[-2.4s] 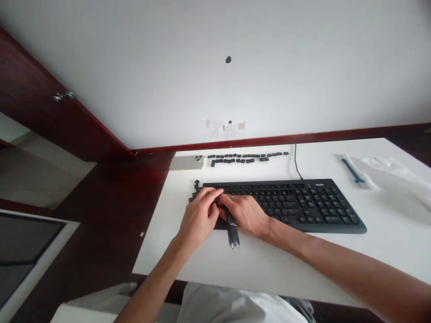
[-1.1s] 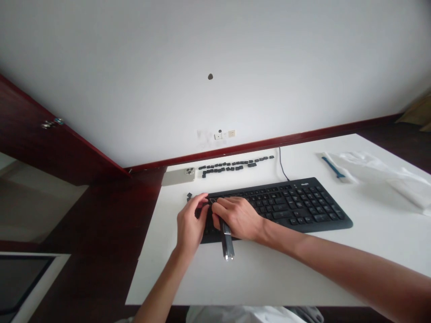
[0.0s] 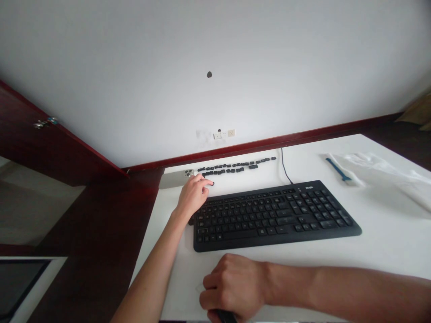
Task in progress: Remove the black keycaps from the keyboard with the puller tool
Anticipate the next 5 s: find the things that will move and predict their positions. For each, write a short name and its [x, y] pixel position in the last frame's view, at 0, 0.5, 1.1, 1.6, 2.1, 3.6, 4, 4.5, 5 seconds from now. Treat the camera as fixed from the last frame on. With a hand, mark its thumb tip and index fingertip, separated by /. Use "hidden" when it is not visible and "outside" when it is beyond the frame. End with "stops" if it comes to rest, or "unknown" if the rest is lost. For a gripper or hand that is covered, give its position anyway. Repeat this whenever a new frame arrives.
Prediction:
black keycap puller tool: [226, 317] [226, 317] [236, 225] [240, 196] [248, 185] [242, 201] [235, 209] [221, 197] [211, 188]
left hand: [204, 187]/[213, 185] [202, 185]/[210, 177] [206, 191]/[212, 189] [218, 204]/[217, 202] [218, 198]/[217, 202] [228, 203]/[225, 207] [232, 207]/[233, 211] [223, 196]/[226, 191] [208, 191]/[208, 181]
right hand: [210, 321]/[217, 307] [210, 317]/[216, 304] [228, 209]/[226, 216] [217, 194]/[222, 201] [222, 185]/[227, 196] [222, 198]/[226, 178] [226, 234]/[210, 171] [232, 202]/[210, 170] [223, 198]/[216, 186]

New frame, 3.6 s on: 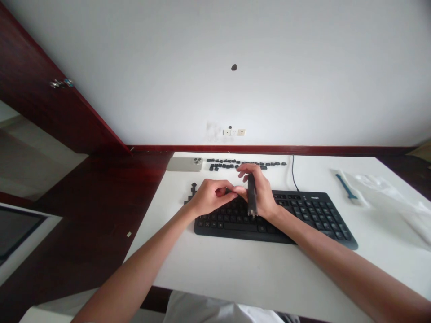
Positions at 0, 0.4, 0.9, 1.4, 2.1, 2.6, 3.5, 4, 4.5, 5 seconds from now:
black keycap puller tool: [252, 195] [246, 200] [231, 188] [224, 177] [226, 176] [225, 176] [224, 180] [222, 182] [223, 183] [225, 180]
left hand: [237, 194]/[232, 198] [242, 198]/[241, 202] [234, 186]/[236, 183] [222, 179]/[222, 169] [223, 179]/[223, 166] [222, 178]/[222, 166] [227, 183]/[226, 176] [229, 186]/[228, 178] [228, 187]/[228, 179] [228, 185]/[226, 173]
right hand: [234, 188]/[239, 171] [232, 221]/[228, 160] [240, 195]/[228, 159] [233, 189]/[229, 175] [236, 188]/[234, 171] [235, 188]/[231, 177] [233, 189]/[235, 182] [234, 190]/[232, 183] [232, 193]/[230, 183] [234, 189]/[234, 181]

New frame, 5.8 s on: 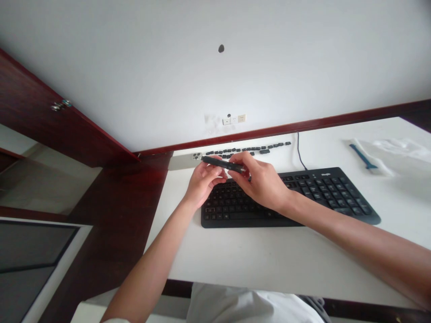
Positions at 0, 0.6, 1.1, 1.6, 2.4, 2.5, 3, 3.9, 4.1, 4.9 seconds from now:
black keycap puller tool: [223, 164] [220, 170] [230, 158] [236, 161] [250, 185] [249, 186] [248, 181] [245, 182] [243, 194] [230, 233]
left hand: [222, 168]/[221, 161] [226, 172]/[222, 167] [211, 160]/[211, 155] [216, 164]/[218, 159] [222, 174]/[224, 174] [222, 183]/[226, 180] [228, 204]/[224, 197] [229, 208]/[225, 197] [223, 200]/[222, 195] [224, 196]/[228, 197]
right hand: [231, 173]/[231, 165] [229, 177]/[230, 170] [238, 158]/[240, 157] [237, 156]/[238, 158] [232, 191]/[230, 190] [232, 191]/[231, 191] [232, 188]/[229, 191] [231, 188]/[230, 193] [239, 197]/[235, 202] [221, 214]/[229, 214]

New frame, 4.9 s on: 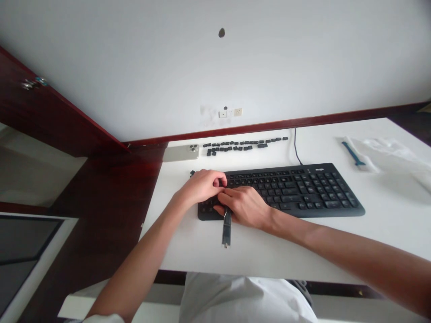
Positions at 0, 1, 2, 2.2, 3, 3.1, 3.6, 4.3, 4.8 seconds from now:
black keycap puller tool: [227, 226] [233, 227] [232, 231] [231, 229] [242, 208] [241, 207] [247, 194] [271, 191] [270, 190]
black keycap: hidden hidden hidden hidden [230, 173] [231, 173] [228, 174] [218, 163] [221, 165]
left hand: [221, 190]/[226, 191] [225, 189]/[224, 191] [227, 189]/[225, 193] [227, 188]/[226, 191] [230, 174]/[228, 169] [230, 174]/[229, 168] [229, 177]/[229, 168] [225, 165]/[225, 166] [213, 158]/[218, 159]
right hand: [218, 208]/[226, 207] [220, 204]/[227, 208] [223, 204]/[227, 211] [222, 202]/[227, 208] [231, 184]/[236, 189] [232, 184]/[236, 189] [240, 173]/[242, 180] [257, 170]/[260, 177] [256, 171]/[261, 177]

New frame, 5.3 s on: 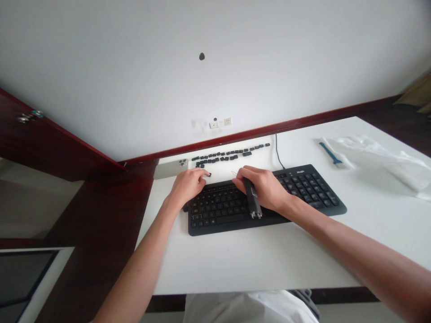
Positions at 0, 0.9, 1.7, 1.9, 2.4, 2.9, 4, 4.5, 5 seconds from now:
black keycap puller tool: [252, 198] [250, 196] [237, 194] [231, 191] [231, 213] [233, 233] [231, 238] [231, 242] [237, 226]
black keycap: [209, 175] [207, 166] stops
left hand: [201, 178]/[210, 176] [201, 181]/[207, 177] [230, 227]/[217, 197] [231, 228]/[216, 199] [227, 225]/[215, 199] [222, 220]/[221, 198] [222, 221]/[224, 200] [221, 219]/[224, 200] [218, 213]/[215, 192]
right hand: [237, 180]/[243, 185] [235, 183]/[232, 177] [227, 197]/[223, 196] [227, 194]/[222, 197] [223, 205]/[223, 211] [220, 213]/[222, 217] [220, 215]/[225, 223] [221, 215]/[226, 224] [223, 204]/[230, 213]

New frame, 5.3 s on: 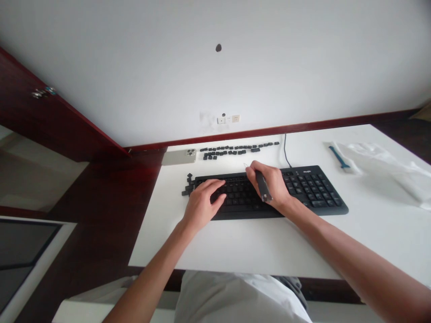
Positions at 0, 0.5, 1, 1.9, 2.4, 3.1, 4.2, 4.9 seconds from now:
black keycap puller tool: [262, 186] [262, 183] [262, 185] [255, 195] stops
left hand: [223, 193]/[227, 182] [225, 189]/[228, 189] [229, 173]/[227, 173] [233, 177]/[234, 168] [234, 179]/[229, 174] [234, 179]/[227, 172] [225, 169]/[222, 169] [223, 162]/[223, 163]
right hand: [249, 170]/[257, 180] [249, 169]/[257, 179] [246, 169]/[249, 177] [238, 179]/[241, 175] [238, 180]/[241, 177] [236, 182]/[240, 181] stops

